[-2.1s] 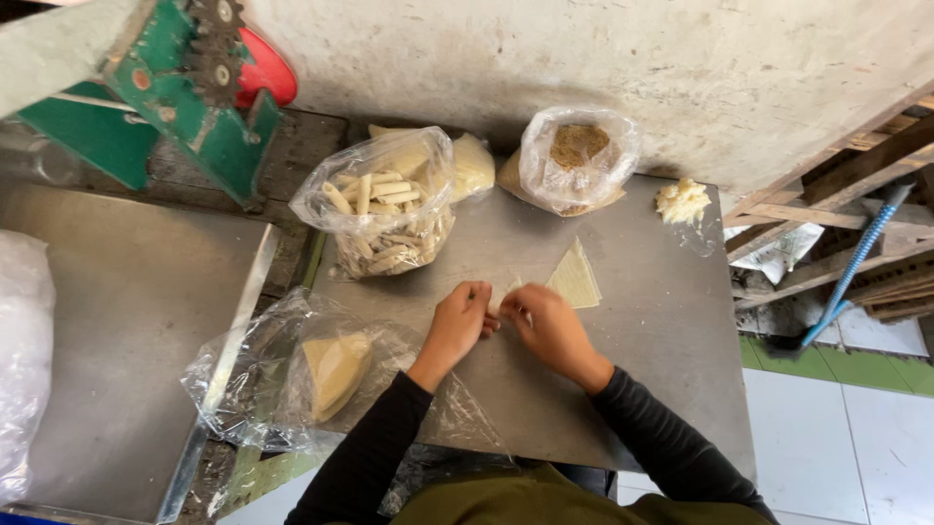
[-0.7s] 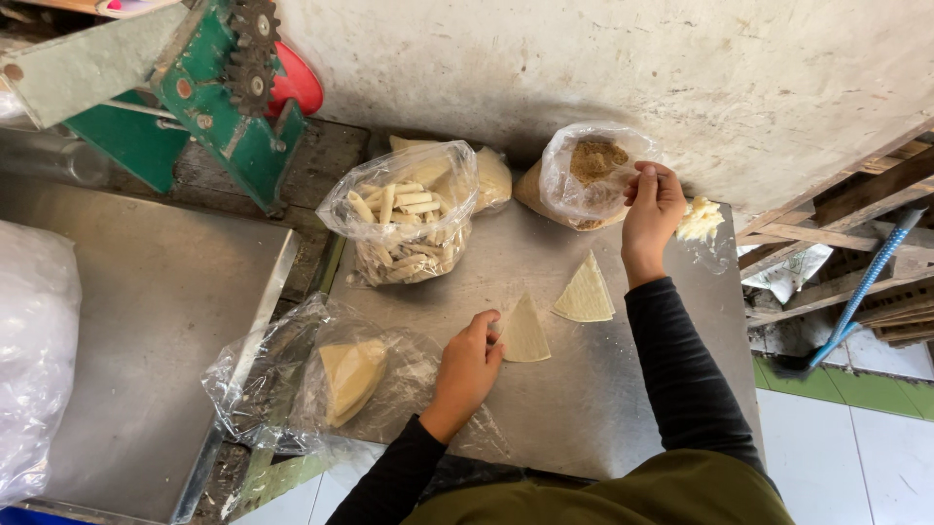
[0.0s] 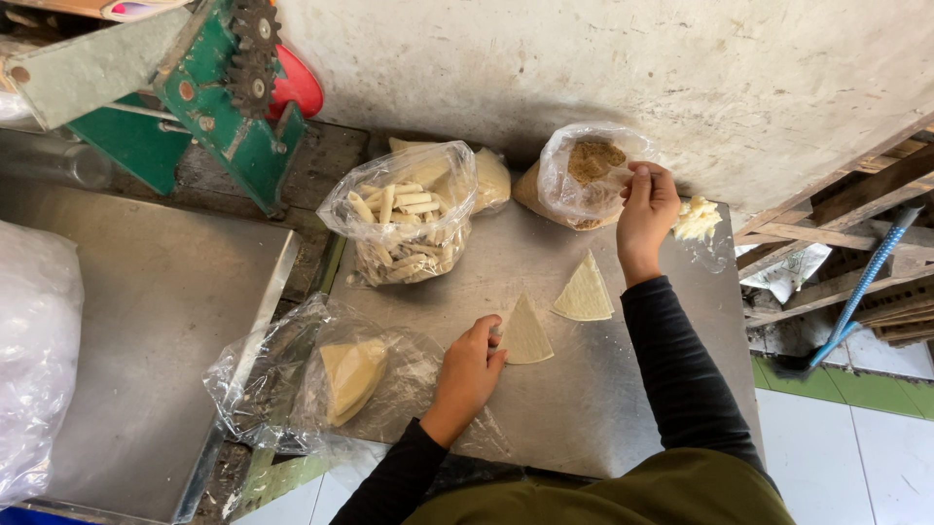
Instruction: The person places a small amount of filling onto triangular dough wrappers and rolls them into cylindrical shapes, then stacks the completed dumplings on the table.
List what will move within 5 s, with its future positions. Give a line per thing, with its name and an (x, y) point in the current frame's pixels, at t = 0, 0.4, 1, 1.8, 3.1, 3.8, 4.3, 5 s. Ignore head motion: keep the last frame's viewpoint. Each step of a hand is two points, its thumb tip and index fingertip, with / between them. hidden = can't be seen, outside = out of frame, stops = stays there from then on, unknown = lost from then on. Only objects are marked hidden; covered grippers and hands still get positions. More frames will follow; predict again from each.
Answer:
small clear plastic spoon: (616, 175) (617, 174) (571, 315) (554, 348) hidden hidden hidden hidden
left hand: (506, 352)/(498, 321) (505, 352)/(499, 320) (501, 353)/(496, 322) (502, 350)/(494, 322) (522, 351)/(513, 316) (512, 352)/(515, 318) stops
right hand: (644, 167)/(629, 168) (654, 169)/(639, 169) (621, 304)/(604, 304) (589, 348)/(578, 348) (557, 355)/(552, 350) (532, 351)/(526, 341) (528, 355)/(521, 343) (525, 346)/(528, 338)

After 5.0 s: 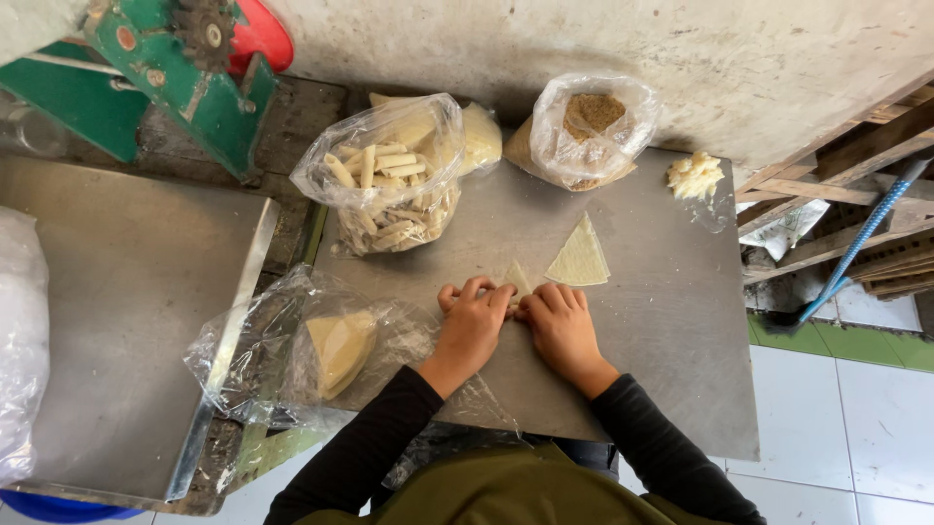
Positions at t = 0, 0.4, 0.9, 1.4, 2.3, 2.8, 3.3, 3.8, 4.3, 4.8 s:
triangular dough wrapper: (579, 257) (579, 257) (579, 257) (579, 257) (578, 253) (579, 248) (610, 228) (523, 276) (525, 301) (525, 301)
left hand: (509, 307)/(514, 289) (511, 299)/(514, 282) (514, 289)/(512, 277) (505, 301)/(497, 265) (413, 181)/(398, 157) (526, 253)/(538, 228) (548, 271)/(560, 249) (511, 288)/(498, 269) (517, 313)/(503, 282) (507, 318)/(501, 290)
right hand: (521, 312)/(524, 304) (522, 304)/(525, 297) (522, 291)/(526, 287) (527, 300)/(538, 289) (569, 278)/(566, 273) (581, 280)/(575, 275) (634, 219)/(632, 210) (521, 317)/(512, 305) (611, 128)/(613, 127) (620, 109)/(610, 109)

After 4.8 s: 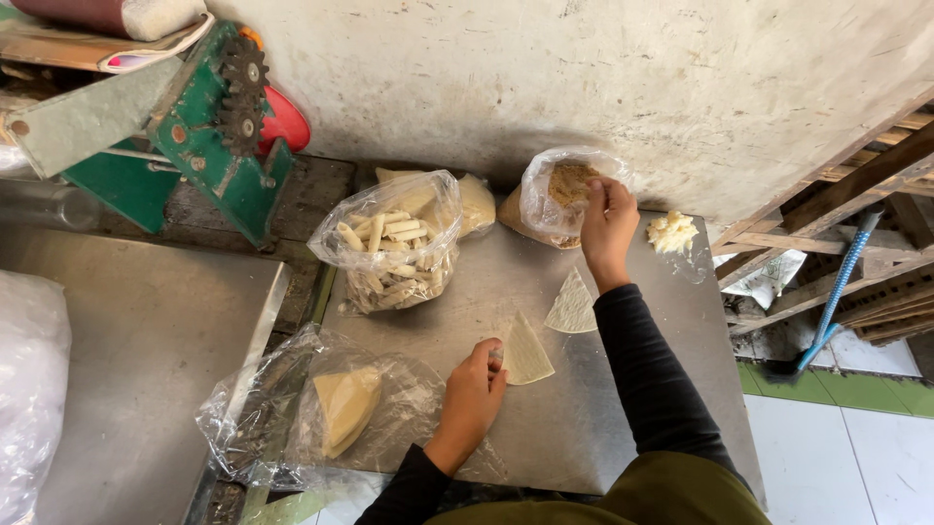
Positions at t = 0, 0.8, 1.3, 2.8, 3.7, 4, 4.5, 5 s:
small clear plastic spoon: (584, 184) (597, 187) (562, 322) (587, 192) hidden hidden hidden hidden
right hand: (598, 181)/(590, 181) (636, 187)/(621, 186) (610, 317)/(594, 317) (617, 200)/(618, 187) (555, 373)/(551, 366) (561, 373)/(549, 362) (564, 376)/(554, 358) (552, 375)/(552, 361)

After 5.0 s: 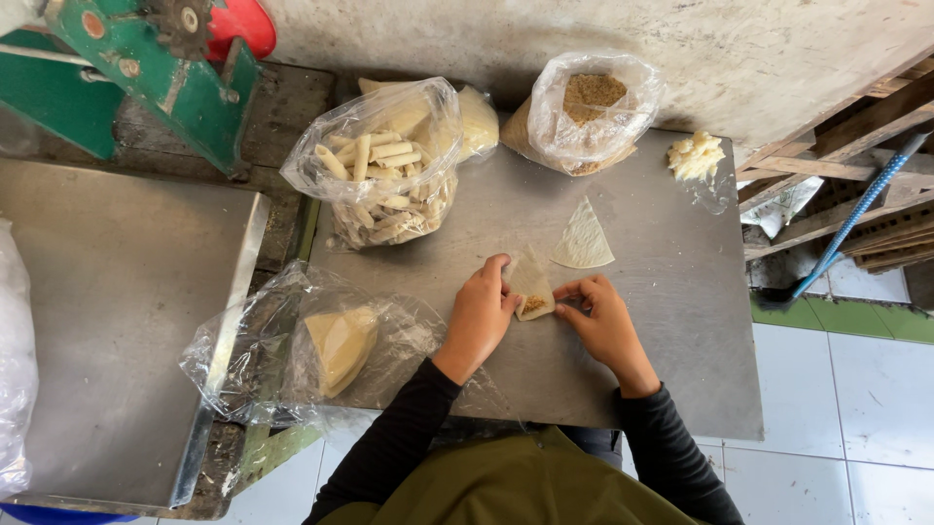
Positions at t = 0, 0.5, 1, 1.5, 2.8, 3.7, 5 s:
triangular dough wrapper: (531, 289) (529, 285) (529, 279) (529, 279) (535, 280) (532, 279) (522, 260)
left hand: (520, 296)/(507, 259) (523, 299)/(513, 263) (519, 295)/(515, 267) (512, 303)/(517, 267) (519, 293)/(533, 273) (520, 289)/(528, 271) (517, 248)/(496, 209)
right hand: (557, 308)/(557, 294) (547, 305)/(547, 297) (542, 313)/(533, 297) (534, 316)/(524, 295) (534, 298)/(537, 296) (534, 300)/(534, 290) (522, 247)/(539, 237)

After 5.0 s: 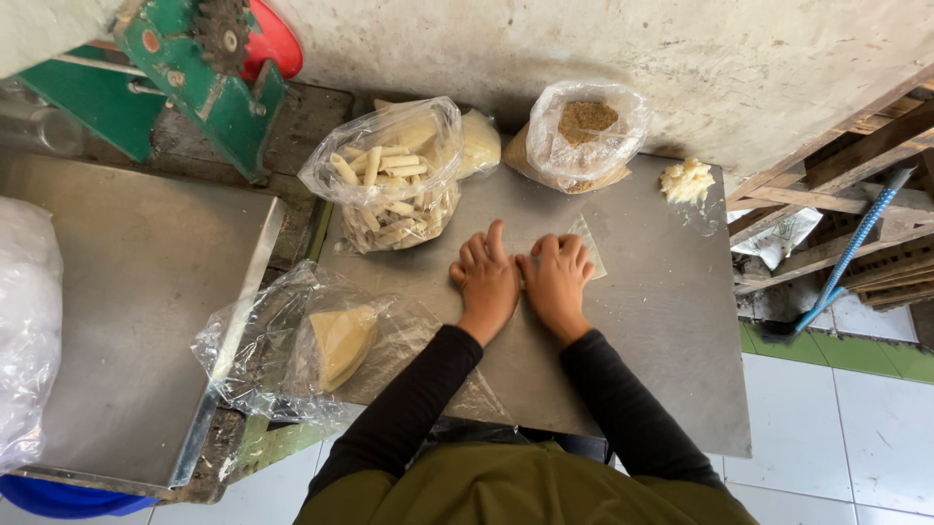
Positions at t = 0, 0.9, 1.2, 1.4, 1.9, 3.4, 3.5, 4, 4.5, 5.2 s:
triangular dough wrapper: (587, 245) (578, 235) (581, 222) (562, 215) (524, 290) stops
small clear plastic spoon: hidden hidden hidden hidden hidden (610, 124) (610, 141) (547, 299) (548, 303) (563, 304)
left hand: (515, 259)/(496, 222) (393, 158)/(374, 122) (464, 237)/(451, 212) (481, 269)/(475, 249) (502, 312)/(489, 279) (504, 304)/(496, 274) (501, 305)/(493, 275) (497, 303)/(489, 278) stops
right hand: (520, 258)/(536, 250) (574, 256)/(575, 255) (610, 205)/(608, 207) (573, 240)/(568, 236) (611, 186)/(642, 166) (662, 132)/(645, 127) (667, 155)/(652, 149) (586, 290)/(569, 288) (584, 304)/(570, 299) (603, 303)/(589, 297)

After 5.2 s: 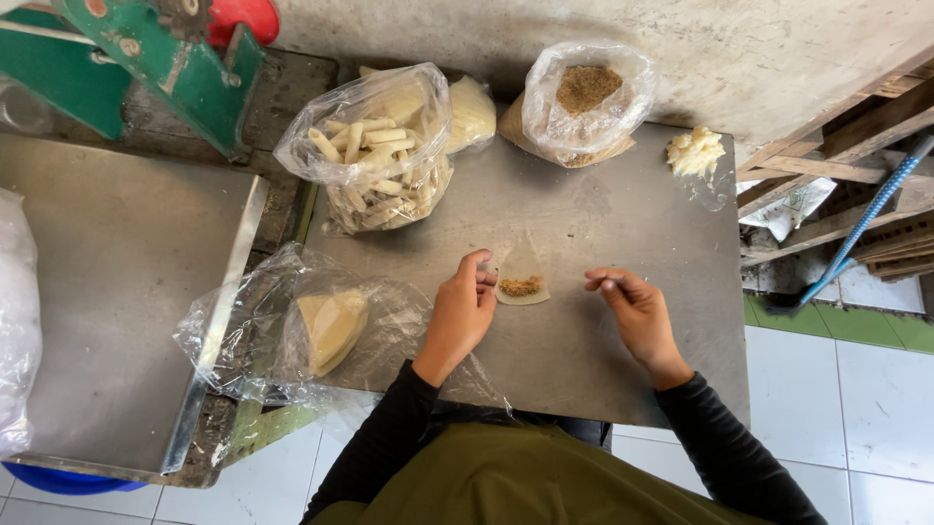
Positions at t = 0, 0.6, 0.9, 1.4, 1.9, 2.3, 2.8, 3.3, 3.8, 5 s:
left hand: (490, 288)/(488, 255) (507, 285)/(493, 250) (514, 289)/(502, 250) (513, 290)/(505, 250) (514, 295)/(518, 260) (512, 285)/(520, 266) (511, 276)/(513, 257) (512, 285)/(514, 261) (512, 269)/(514, 251) (510, 251)/(489, 211)
right hand: (605, 282)/(591, 276) (596, 161)/(630, 152) (549, 305)/(563, 295) (530, 296)/(530, 288) (532, 308)/(517, 287) (520, 302)/(519, 287) (520, 290)/(522, 286) (522, 290)/(528, 279) (525, 281)/(529, 272) (517, 242)/(536, 229)

